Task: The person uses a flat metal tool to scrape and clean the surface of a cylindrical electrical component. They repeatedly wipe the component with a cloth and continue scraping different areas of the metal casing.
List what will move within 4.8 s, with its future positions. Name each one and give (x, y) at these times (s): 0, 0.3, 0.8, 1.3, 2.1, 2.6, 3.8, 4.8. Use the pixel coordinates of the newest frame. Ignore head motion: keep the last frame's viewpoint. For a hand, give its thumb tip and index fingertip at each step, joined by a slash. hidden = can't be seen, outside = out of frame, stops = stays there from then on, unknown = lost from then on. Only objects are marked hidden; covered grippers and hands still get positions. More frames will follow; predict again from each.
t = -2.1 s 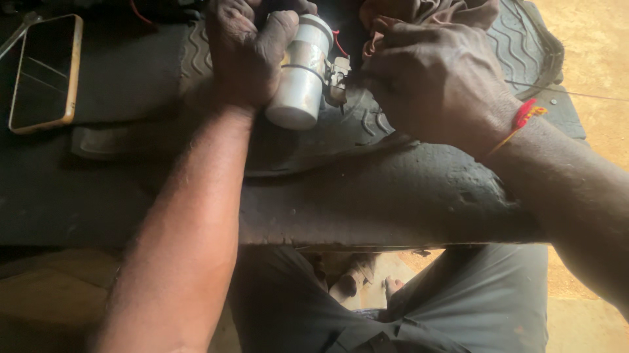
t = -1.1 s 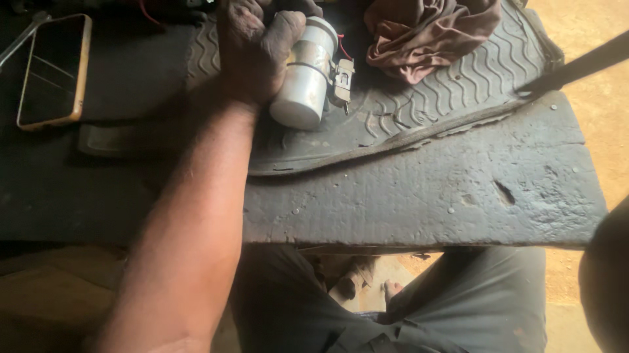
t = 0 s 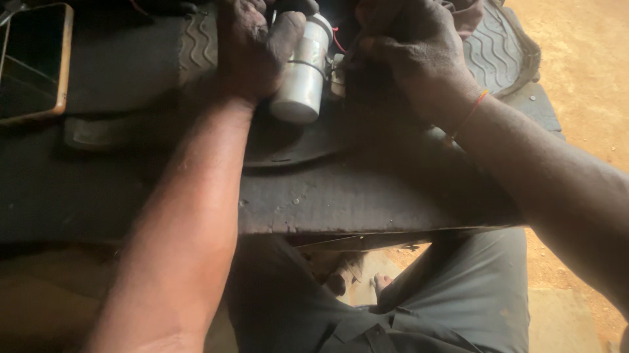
silver cylindrical ignition coil: (305, 69) (308, 72) (310, 71) (307, 75) (286, 63) (285, 76) (342, 64) (351, 66)
long flat metal blade: (381, 15) (388, 10) (383, 15) (379, 19) outside outside outside outside
left hand: (298, 18)/(305, 11) (296, 21)/(310, 16) (303, 21)/(314, 20) (301, 23)/(313, 22) (274, 5)/outside (284, 32)/(298, 18) (350, 69)/(346, 21) (348, 63)/(353, 23)
right hand: (363, 45)/(372, 31) (363, 53)/(367, 20) (357, 63)/(369, 40) (352, 57)/(357, 39) (405, 23)/(398, 6) (403, 27)/outside (428, 7)/outside (423, 20)/outside

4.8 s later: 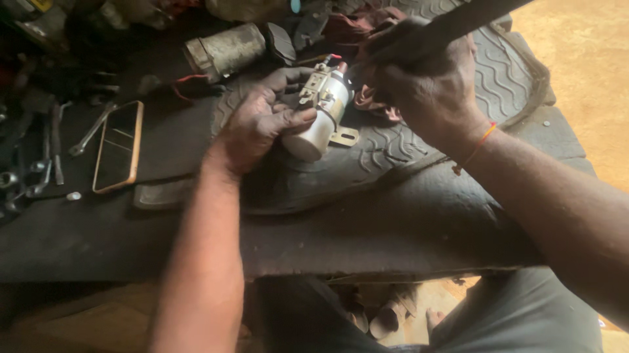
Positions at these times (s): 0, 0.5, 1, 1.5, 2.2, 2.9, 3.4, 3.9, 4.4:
silver cylindrical ignition coil: (319, 115) (328, 112) (333, 107) (326, 113) (314, 120) stops
long flat metal blade: (452, 24) (463, 18) (527, 19) (498, 165) (447, 118) (445, 46) (449, 58) (429, 67) (439, 69)
left hand: (311, 115)/(320, 75) (316, 107)/(327, 69) (318, 103)/(331, 67) (317, 119)/(327, 74) (305, 127)/(324, 79) (305, 124)/(322, 81) (306, 127)/(324, 82) (308, 122)/(325, 80) (309, 118)/(328, 77)
right hand: (376, 67)/(368, 50) (369, 63)/(372, 49) (373, 63)/(376, 49) (347, 104)/(352, 101) (330, 94)/(335, 91) (337, 78)/(336, 75) (335, 80)/(337, 77) (323, 85)/(324, 82) (330, 73)/(333, 75)

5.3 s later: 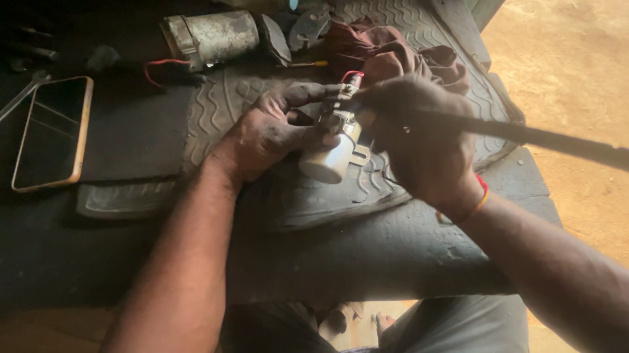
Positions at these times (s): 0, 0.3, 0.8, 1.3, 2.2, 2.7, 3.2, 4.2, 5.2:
silver cylindrical ignition coil: (333, 136) (333, 135) (334, 134) (333, 135) (335, 133) (332, 133) (333, 132) (332, 129) (342, 107)
long flat metal blade: (491, 128) (499, 116) (496, 121) (490, 132) (471, 126) (460, 143) (447, 159) (446, 150) (508, 129)
left hand: (331, 138)/(345, 94) (332, 139)/(347, 93) (333, 138)/(347, 92) (330, 138)/(345, 93) (328, 139)/(344, 91) (330, 135)/(343, 83) (329, 131)/(344, 85) (331, 134)/(345, 82) (352, 126)/(340, 69)
right hand: (366, 104)/(364, 98) (368, 102)/(364, 97) (371, 100)/(366, 94) (379, 102)/(376, 98) (379, 103)/(381, 101) (375, 111)/(373, 98) (369, 126)/(365, 109) (380, 112)/(371, 98) (402, 96)/(408, 91)

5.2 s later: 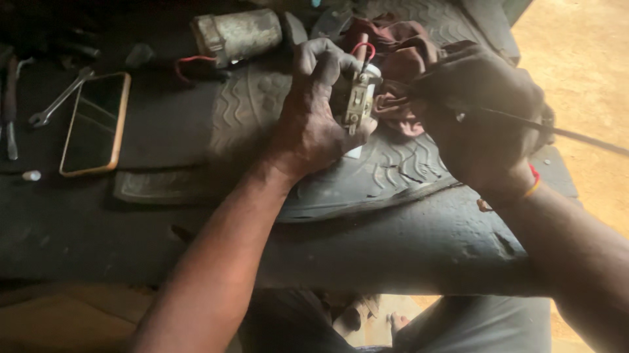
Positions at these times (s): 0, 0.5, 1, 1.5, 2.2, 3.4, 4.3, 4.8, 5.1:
silver cylindrical ignition coil: (358, 102) (365, 93) (367, 88) (364, 88) (364, 90) (366, 91) (358, 88) stops
long flat metal blade: (531, 124) (540, 147) (546, 175) (542, 174) (536, 159) (530, 165) (526, 125) (525, 106) (526, 112)
left hand: (368, 121)/(357, 64) (375, 98)/(375, 63) (376, 96)/(379, 57) (371, 95)/(371, 56) (402, 119)/(368, 58) (374, 98)/(372, 58) (388, 107)/(365, 54) (371, 99)/(364, 57) (378, 106)/(363, 53)
right hand: (420, 90)/(426, 85) (413, 94)/(420, 88) (402, 102)/(407, 95) (400, 106)/(403, 108) (400, 102)/(400, 102) (393, 105)/(395, 110) (391, 107)/(395, 106) (403, 101)/(405, 97) (395, 106)/(399, 101)

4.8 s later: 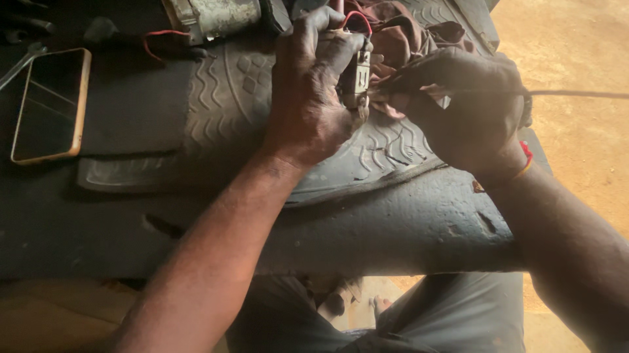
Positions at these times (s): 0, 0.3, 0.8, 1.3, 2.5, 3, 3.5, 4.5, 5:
long flat metal blade: (516, 92) (517, 98) (517, 94) (518, 91) (523, 79) (517, 84) (516, 83) (528, 84) (548, 64)
left hand: (362, 84)/(356, 38) (369, 91)/(356, 34) (374, 93)/(357, 38) (363, 82)/(359, 36) (364, 95)/(362, 45) (367, 89)/(363, 42) (363, 84)/(363, 41) (368, 71)/(366, 46) (366, 86)/(365, 45)
right hand: (396, 85)/(398, 81) (388, 90)/(392, 85) (390, 86)/(392, 82) (387, 85)/(391, 83) (390, 94)/(394, 86) (385, 95)/(391, 88) (384, 95)/(391, 88) (395, 78)/(397, 71) (409, 72)/(409, 65)

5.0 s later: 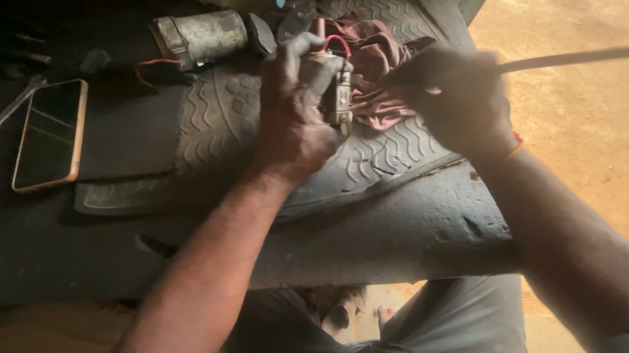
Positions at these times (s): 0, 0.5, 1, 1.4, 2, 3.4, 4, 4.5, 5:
silver cylindrical ignition coil: (331, 87) (335, 90) (335, 90) (334, 90) (344, 90) (329, 90) (322, 96) (323, 96) (317, 97)
long flat metal blade: (516, 66) (497, 88) (502, 79) (496, 92) (518, 61) (467, 54) (458, 56) (451, 54) (428, 50)
left hand: (347, 99)/(341, 60) (345, 86)/(341, 60) (347, 90)/(340, 59) (345, 83)/(339, 61) (360, 128)/(361, 62) (338, 97)/(320, 51) (317, 73)/(301, 56) (317, 70)/(301, 57) (309, 72)/(304, 73)
right hand: (386, 82)/(386, 76) (370, 86)/(369, 77) (384, 85)/(385, 79) (372, 89)/(368, 80) (396, 71)/(398, 69) (381, 92)/(382, 82) (373, 98)/(375, 89) (377, 88)/(382, 83) (370, 86)/(373, 82)

